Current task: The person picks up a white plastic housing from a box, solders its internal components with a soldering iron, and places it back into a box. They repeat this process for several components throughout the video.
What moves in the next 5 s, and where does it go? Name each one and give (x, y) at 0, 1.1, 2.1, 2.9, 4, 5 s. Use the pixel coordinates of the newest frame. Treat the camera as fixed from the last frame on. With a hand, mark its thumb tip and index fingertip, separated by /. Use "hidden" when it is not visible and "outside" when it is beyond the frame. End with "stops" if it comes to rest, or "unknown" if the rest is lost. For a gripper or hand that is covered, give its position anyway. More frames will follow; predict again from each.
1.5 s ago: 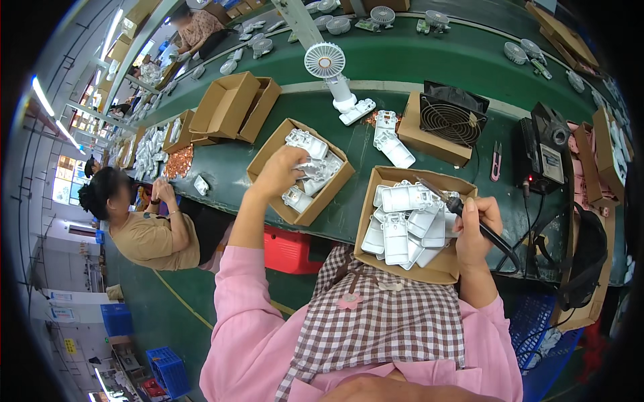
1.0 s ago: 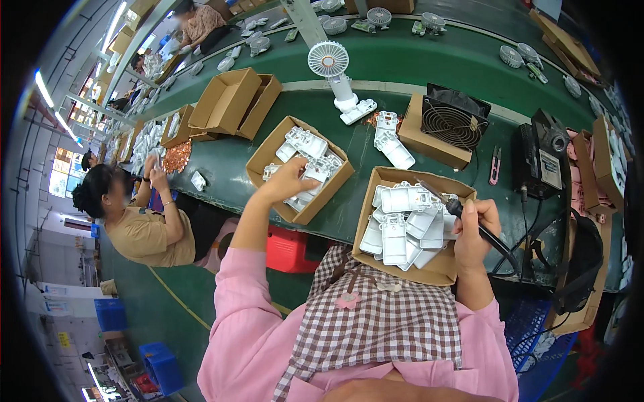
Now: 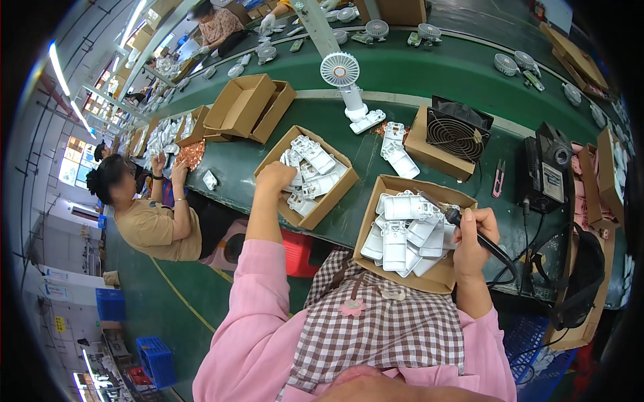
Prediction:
bunch of white plastic housings: (302, 164) (314, 153) (310, 156) (396, 179) hidden (410, 182)
left hand: (291, 171)/(282, 178) (323, 152)/(317, 151) (316, 157)/(307, 143) (405, 192)/(408, 170) unknown

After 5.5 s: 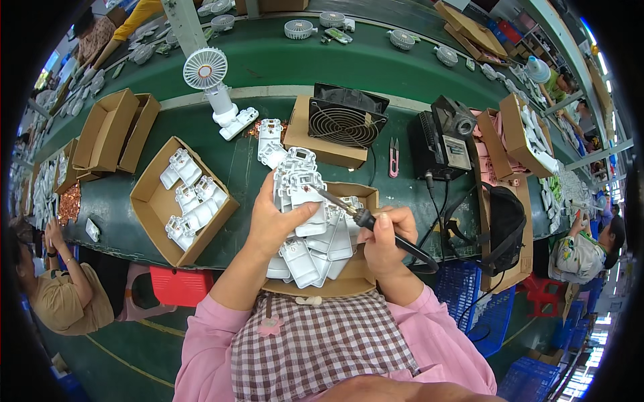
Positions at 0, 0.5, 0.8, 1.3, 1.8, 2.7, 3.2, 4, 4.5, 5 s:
black soldering iron: (369, 221) (378, 225) (372, 225) (361, 224) (358, 223) (360, 222) (374, 228) (357, 226) stops
bunch of white plastic housings: (299, 187) (312, 198) (299, 188) (291, 185) hidden hidden (296, 185) (294, 189) (294, 187) (291, 185)
left hand: (316, 205)/(298, 170) (303, 212)/(314, 181) (307, 206)/(296, 173) (299, 202)/(278, 166) unknown
right hand: (380, 218)/(378, 220) (394, 226)/(390, 222) (385, 224)/(383, 224) (371, 219)/(373, 225) (369, 217)/(372, 224) (370, 216)/(372, 224) (390, 225)/(387, 227) (368, 221)/(371, 227) stops

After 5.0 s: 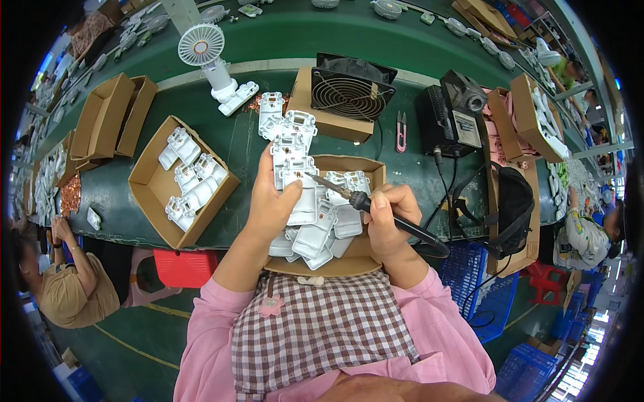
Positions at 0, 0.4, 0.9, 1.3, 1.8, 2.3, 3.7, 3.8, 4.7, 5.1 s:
black soldering iron: (363, 202) (358, 201) (358, 200) (362, 199) (360, 200) (377, 198) (368, 198) (368, 199) (365, 195) (363, 194)
left hand: (297, 183)/(286, 144) (297, 183)/(279, 139) (297, 184)/(278, 138) (300, 186)/(283, 140) (301, 187)/(284, 141) (308, 183)/(289, 144) (299, 166)/(297, 151) (299, 166)/(298, 152) stops
right hand: (374, 198)/(378, 204) (369, 195)/(374, 202) (368, 193)/(373, 202) (373, 191)/(377, 201) (370, 192)/(375, 202) (391, 193)/(393, 198) (387, 194)/(385, 202) (386, 194)/(385, 203) unknown

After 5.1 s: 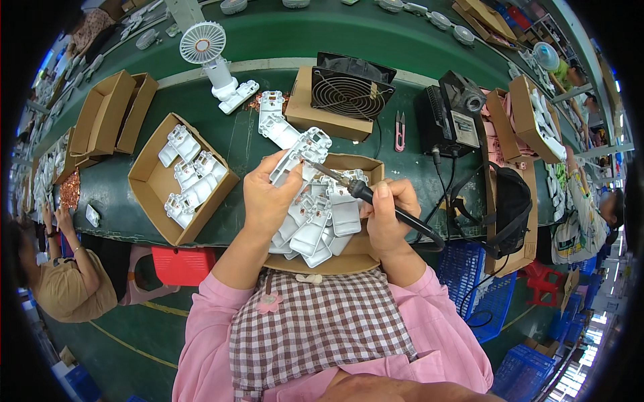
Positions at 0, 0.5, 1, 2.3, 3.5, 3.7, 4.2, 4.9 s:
black soldering iron: (362, 192) (361, 192) (377, 196) (357, 191) (380, 193) (377, 191) (375, 188) (366, 184)
bunch of white plastic housings: (302, 156) (304, 158) (311, 154) (298, 166) (306, 186) (304, 198) stops
left hand: (300, 168)/(299, 154) (303, 172)/(303, 156) (281, 156)/(302, 156) (300, 164)/(303, 163) (310, 187)/(300, 164) (268, 198)/(254, 176) (215, 215)/(203, 198) (172, 191)/(151, 191)
right hand: (378, 187)/(379, 197) (376, 188)/(377, 197) (399, 195)/(395, 199) (372, 187)/(374, 196) (397, 185)/(394, 194) (394, 183)/(392, 195) (388, 180)/(387, 192) (379, 177)/(381, 188)

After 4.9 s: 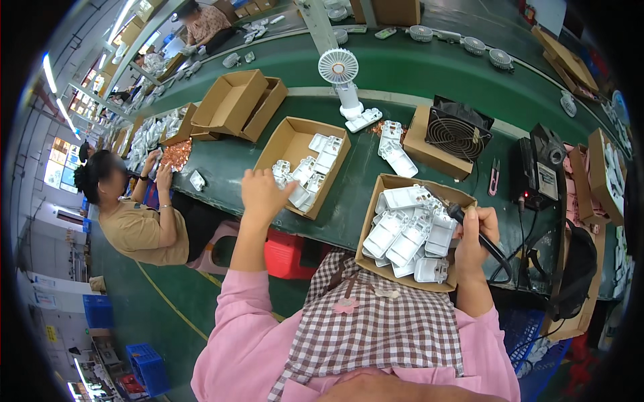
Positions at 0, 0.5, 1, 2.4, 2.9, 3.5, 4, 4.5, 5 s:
black soldering iron: (460, 215) (460, 219) (457, 218) (472, 219) (469, 227) (454, 221) stops
bunch of white plastic housings: (297, 179) (289, 174) (294, 177) (385, 171) (412, 183) stops
left hand: (291, 183)/(272, 176) (282, 178)/(273, 164) (285, 181)/(274, 170) (383, 179)/(387, 162) (411, 189)/(406, 162) (409, 188)/(402, 158) (410, 188)/(403, 159) (412, 191)/(406, 161) (412, 191)/(408, 161)
right hand: (471, 210)/(471, 221) (470, 212)/(469, 223) (468, 211)/(468, 221) (484, 217)/(481, 223) (484, 232)/(482, 228) (466, 219)/(464, 226) stops

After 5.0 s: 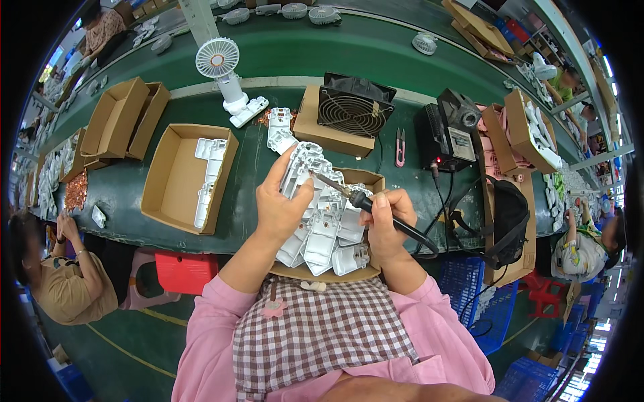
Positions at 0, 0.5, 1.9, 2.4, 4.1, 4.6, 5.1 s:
black soldering iron: (363, 201) (376, 209) (365, 202) stops
left hand: (309, 182)/(299, 150) (313, 185)/(305, 162) (306, 180)/(302, 163) (308, 182)/(306, 166) (309, 178)/(313, 179) stops
right hand: (380, 198)/(378, 206) (395, 208)/(389, 207) (380, 198)/(376, 205) (378, 197)/(375, 206) (383, 200)/(379, 208) stops

